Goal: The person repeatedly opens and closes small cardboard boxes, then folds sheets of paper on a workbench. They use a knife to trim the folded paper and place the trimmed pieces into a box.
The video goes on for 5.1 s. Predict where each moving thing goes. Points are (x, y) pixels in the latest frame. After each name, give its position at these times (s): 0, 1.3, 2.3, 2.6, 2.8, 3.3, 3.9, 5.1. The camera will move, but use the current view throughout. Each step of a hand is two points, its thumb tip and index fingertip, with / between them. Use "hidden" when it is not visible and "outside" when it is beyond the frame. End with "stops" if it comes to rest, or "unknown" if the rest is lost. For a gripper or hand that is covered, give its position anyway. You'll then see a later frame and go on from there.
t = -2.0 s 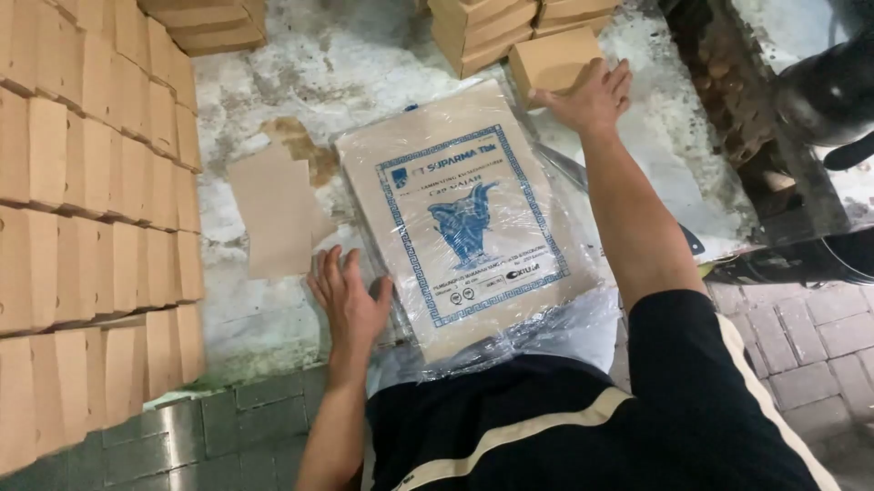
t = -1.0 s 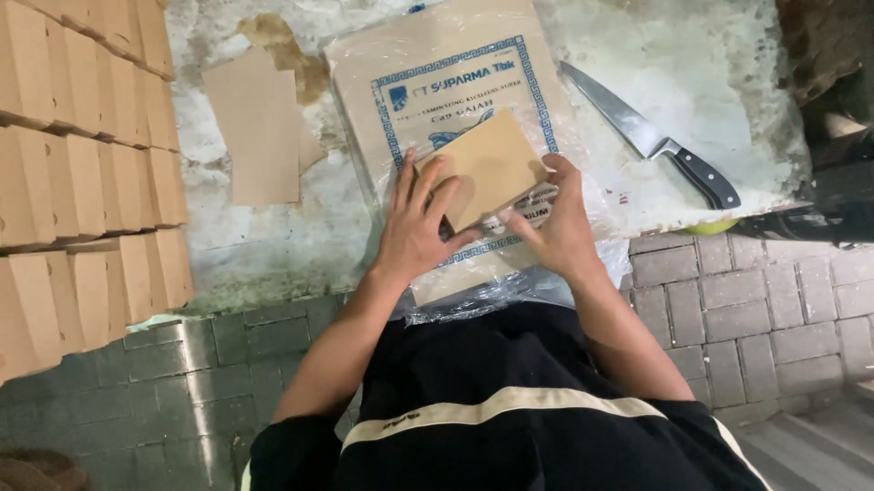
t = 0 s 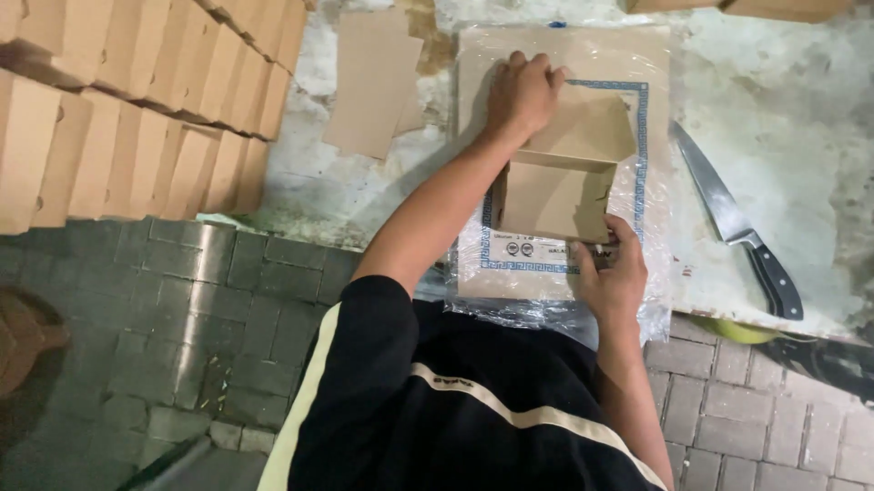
small brown cardboard box: (560, 177) (577, 129) (556, 163) (558, 164) (561, 163) (560, 161) (564, 192) outside
small brown paper liner: (371, 89) (583, 174) (547, 193) (546, 195) (550, 197) (550, 197) (562, 196) hidden
left hand: (560, 67)/(546, 82) (546, 203)/(538, 204) (496, 231)/(497, 217) (499, 235)/(496, 220) (509, 177)/(510, 155) (502, 136)/(498, 73) (484, 225)/(540, 201) (409, 186)/(396, 162)
right hand: (578, 247)/(608, 218) (683, 254)/(671, 196) (600, 217)/(602, 210) (591, 216)/(597, 215) (585, 232)/(616, 178) (581, 241)/(651, 200) (604, 243)/(676, 210) outside

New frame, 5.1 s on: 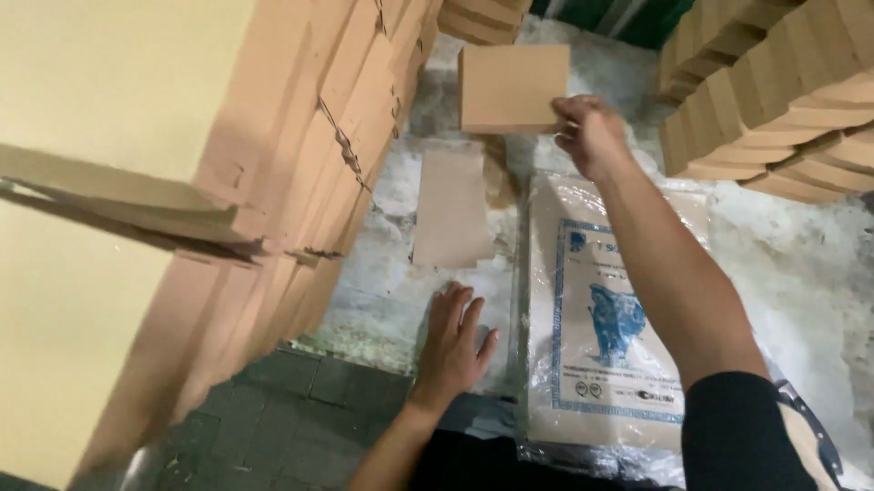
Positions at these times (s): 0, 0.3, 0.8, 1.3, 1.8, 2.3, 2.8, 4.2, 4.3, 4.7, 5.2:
small brown cardboard box: (513, 89) (463, 59) (462, 77) stops
small brown cardboard box: hidden hidden hidden hidden (701, 341) (684, 340) (647, 312) (653, 300) (653, 300) (633, 308) (655, 311)
small brown paper liner: (452, 206) (452, 206) (452, 206) (452, 206) (452, 206) (452, 206) (452, 206) (640, 337) (638, 336) (624, 338) (648, 343)
left hand: (496, 327)/(483, 302) (493, 318)/(481, 296) (498, 329)/(486, 306) (516, 330)/(505, 305) (648, 402)/(653, 344) (648, 365)/(649, 323) (588, 200)/(558, 185) (592, 333)/(590, 338) (586, 330)/(589, 337) (564, 345)/(567, 336) (595, 307)/(600, 276)
right hand: (560, 103)/(570, 103) (497, 68)/(499, 74) unknown

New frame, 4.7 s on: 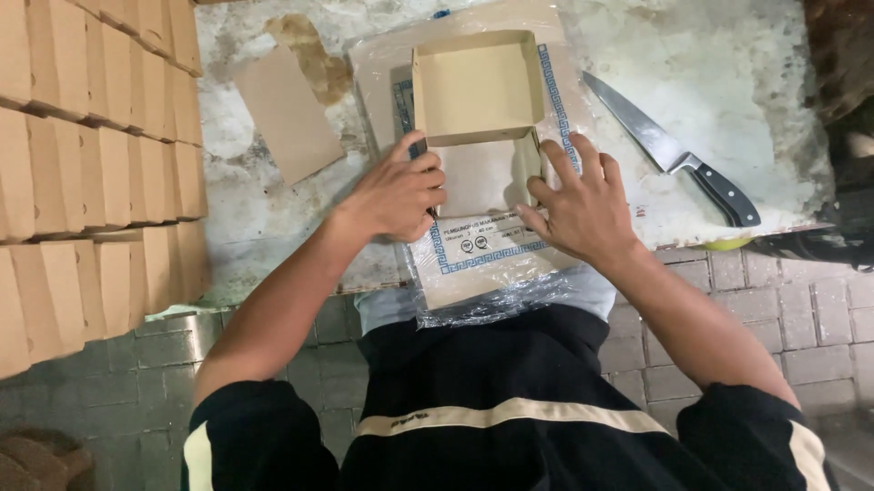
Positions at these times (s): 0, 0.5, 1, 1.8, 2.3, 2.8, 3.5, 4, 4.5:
small brown cardboard box: (481, 143) (487, 136) (485, 137) (482, 144) (490, 176) (475, 181) outside outside outside
left hand: (430, 209)/(433, 200) (425, 159)/(420, 124) (444, 184)/(411, 103) (420, 128)/(402, 70) (431, 235)/(474, 199) (446, 224)/(413, 181) (340, 179)/(296, 154) (339, 181)/(305, 159) (344, 182)/(307, 159)
right hand: (513, 206)/(538, 186) (536, 202)/(546, 155) (477, 234)/(500, 196) (534, 221)/(585, 168) (556, 225)/(597, 168) (541, 197)/(553, 170) outside outside outside

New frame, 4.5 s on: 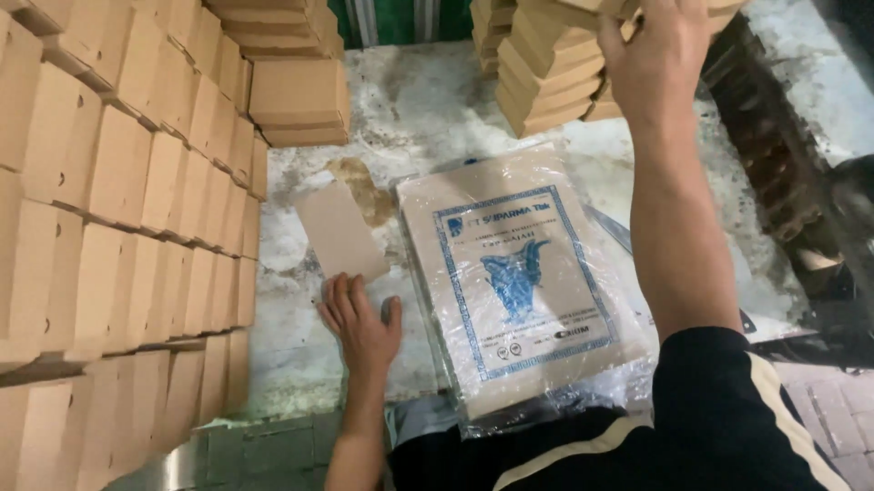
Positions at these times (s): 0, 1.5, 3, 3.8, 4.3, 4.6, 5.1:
small brown cardboard box: (590, 11) (519, 284) (511, 268) (511, 284) (511, 283) (528, 308) (525, 307)
small brown paper liner: (341, 235) (341, 235) (518, 306) (509, 312) (514, 315) hidden hidden
left hand: (392, 299)/(361, 280) (467, 209)/(456, 224) (494, 359)/(489, 352) (509, 381)/(489, 350) (459, 250)/(436, 227) (468, 315)/(496, 302) (505, 375)/(515, 334)
right hand: (618, 25)/(622, 41) (564, 346)/(576, 319) (594, 341)/(582, 310) (552, 339)/(554, 319) (557, 357)/(590, 302) (560, 348)/(596, 305) (583, 353)/(629, 316)

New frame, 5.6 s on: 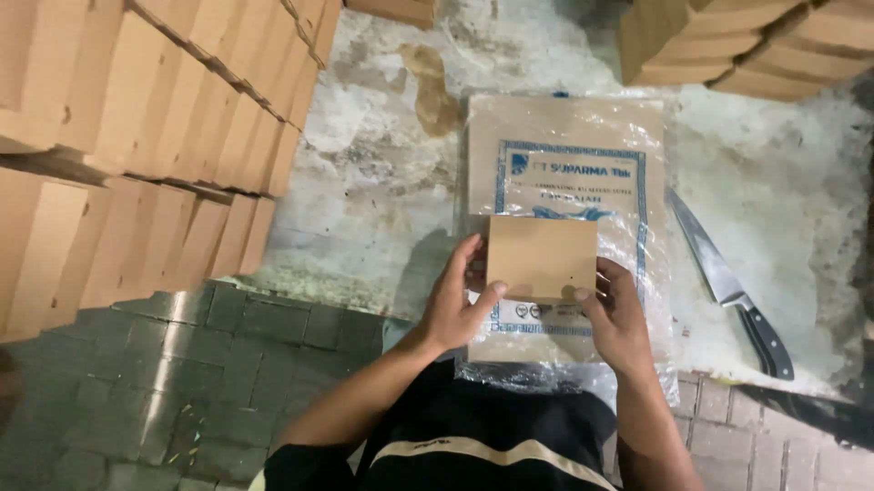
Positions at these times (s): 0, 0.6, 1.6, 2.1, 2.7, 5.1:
small brown cardboard box: (541, 258) outside hidden hidden hidden hidden
left hand: (502, 289)/(471, 232) (454, 249)/(424, 209) (542, 401)/(548, 357) (565, 339)/(558, 332) (493, 346)/(506, 337) (496, 93)/(510, 69)
right hand: (576, 285)/(595, 256) outside (623, 417)/(621, 413) (574, 377)/(583, 366) (593, 357)/(601, 370) (715, 403)/(701, 420)

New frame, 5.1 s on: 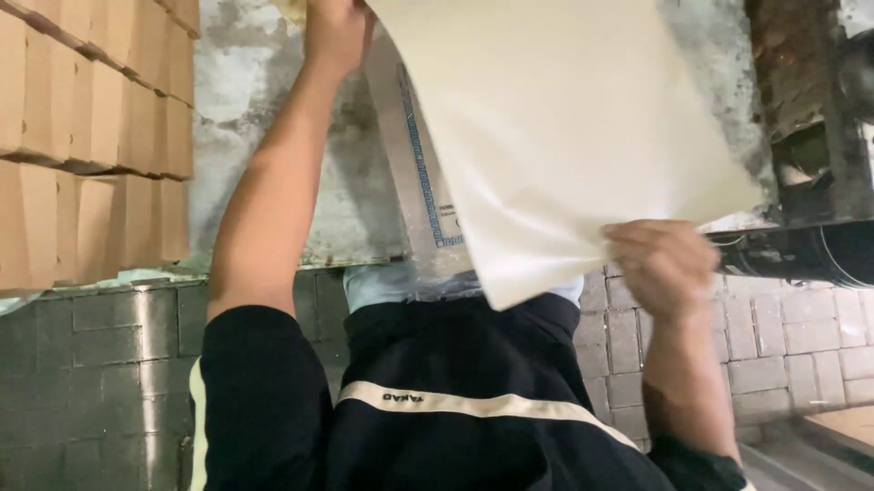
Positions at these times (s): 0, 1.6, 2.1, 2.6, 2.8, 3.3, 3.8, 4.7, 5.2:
large brown paper sheet: (560, 130) (467, 112) outside stops
large brown paper sheet: hidden hidden hidden (686, 195) (609, 163) (499, 180) (481, 139) (495, 185) (478, 173)
left hand: (366, 6)/outside (480, 294)/(465, 257) (474, 246)/(459, 201) (524, 160)/(535, 121) (449, 91)/(450, 64) (484, 109)/(511, 87) (468, 269)/(442, 223) (441, 246)/(453, 238) (384, 208)/(399, 211)

